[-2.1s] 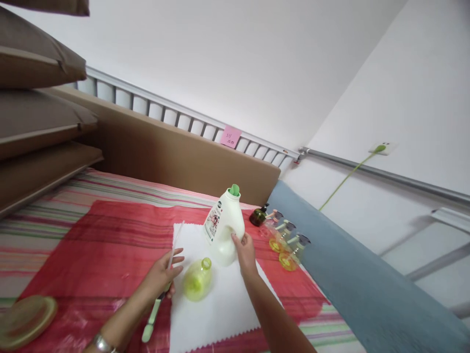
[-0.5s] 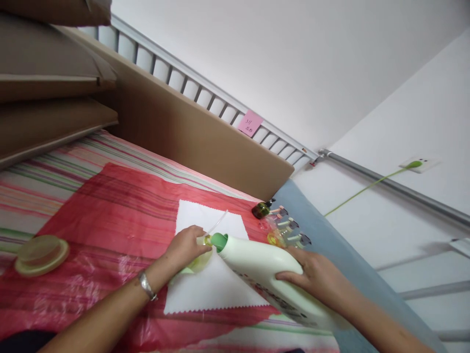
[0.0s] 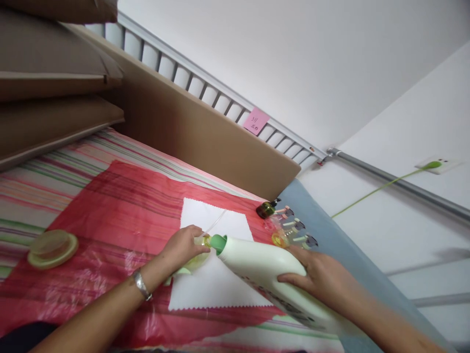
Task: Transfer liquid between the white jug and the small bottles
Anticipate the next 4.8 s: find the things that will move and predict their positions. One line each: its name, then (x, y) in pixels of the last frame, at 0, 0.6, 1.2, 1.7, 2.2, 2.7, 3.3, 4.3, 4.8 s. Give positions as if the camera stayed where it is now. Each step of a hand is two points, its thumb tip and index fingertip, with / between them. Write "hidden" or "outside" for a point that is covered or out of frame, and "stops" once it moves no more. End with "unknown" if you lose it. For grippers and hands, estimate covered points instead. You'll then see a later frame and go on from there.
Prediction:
white detergent jug with green spout: (281, 282) (289, 280) (290, 275) (289, 271) (288, 266) (288, 264) (288, 261) (287, 256) (288, 252)
right hand: (279, 272)/(282, 261) (285, 274)/(290, 261) (284, 270)/(289, 257) (283, 266)/(292, 257) (283, 262)/(291, 252) (281, 260)/(291, 250) (282, 259)/(292, 250) (278, 255)/(285, 246) (277, 254)/(277, 240)

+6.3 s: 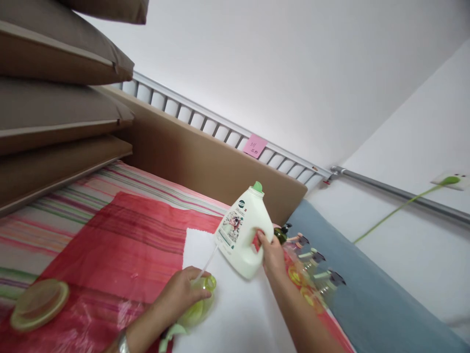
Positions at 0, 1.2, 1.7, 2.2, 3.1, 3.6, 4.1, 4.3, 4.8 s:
white detergent jug with green spout: (245, 231) (221, 221) stops
grey and green spray head with tube: (170, 335) (174, 336) (175, 348) (214, 342) (295, 329) (234, 289) (234, 280) (229, 281) (224, 280)
left hand: (209, 293)/(210, 276) (210, 287)/(209, 272) (211, 293)/(211, 276) (210, 299)/(212, 278) stops
right hand: (259, 231)/(260, 233) (196, 334)/(193, 330) (178, 326)/(174, 318) unknown

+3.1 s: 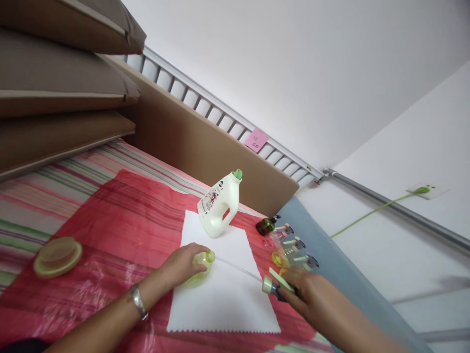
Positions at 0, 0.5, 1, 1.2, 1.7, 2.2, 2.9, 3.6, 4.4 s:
grey and green spray head with tube: (277, 287) (230, 258) (230, 251) (225, 252) (220, 252) (217, 255) (215, 256) (215, 253) (211, 256)
right hand: (276, 282)/(286, 298) (233, 250)/(231, 247) (221, 233)/(221, 231) (222, 233)/(220, 233) (220, 233)/(216, 235) (217, 234)/(214, 237) (215, 232)/(212, 236) (217, 257)/(216, 259) (212, 258)/(213, 255)

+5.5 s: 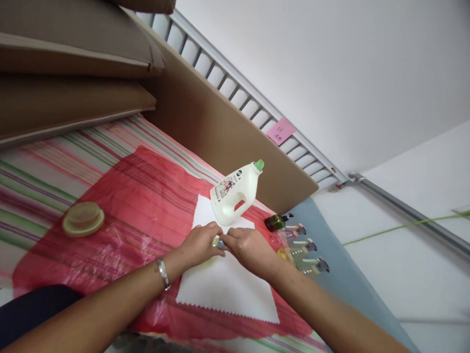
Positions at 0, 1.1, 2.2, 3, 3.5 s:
grey and green spray head with tube: (222, 241) (222, 242) (223, 243) (231, 240) (232, 242)
left hand: (224, 254)/(222, 239) (223, 261)/(227, 239) (224, 252)/(229, 246) (215, 256)/(222, 225) (215, 255)/(221, 228)
right hand: (223, 246)/(225, 244) (222, 246)/(224, 245) (227, 247)/(222, 241) (221, 244)/(222, 232) (218, 242)/(222, 237)

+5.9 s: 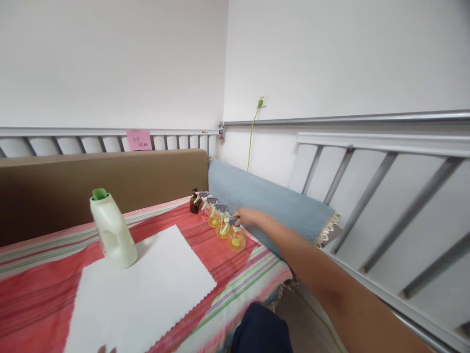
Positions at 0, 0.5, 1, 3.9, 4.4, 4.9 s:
white detergent jug with green spout: (114, 231) (114, 231) (114, 231) (116, 231) (85, 278) (87, 291)
right hand: (243, 196)/(239, 199) (235, 202)/(230, 208) (218, 250)/(216, 243) (199, 292)/(195, 277) (199, 292)/(196, 278) (198, 295)/(195, 281)

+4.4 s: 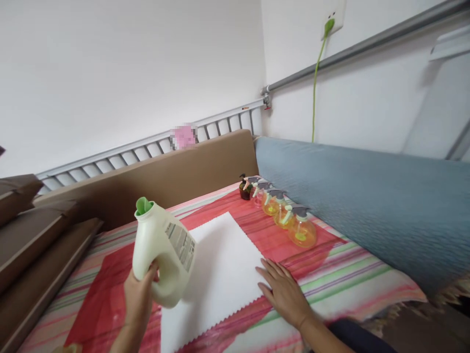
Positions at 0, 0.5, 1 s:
white detergent jug with green spout: (163, 255) (166, 264) (162, 268)
left hand: (158, 262)/(154, 269) (161, 274)/(158, 269) (142, 299)/(142, 284)
right hand: (262, 284)/(256, 269) (261, 286)/(257, 271) (245, 282)/(245, 272)

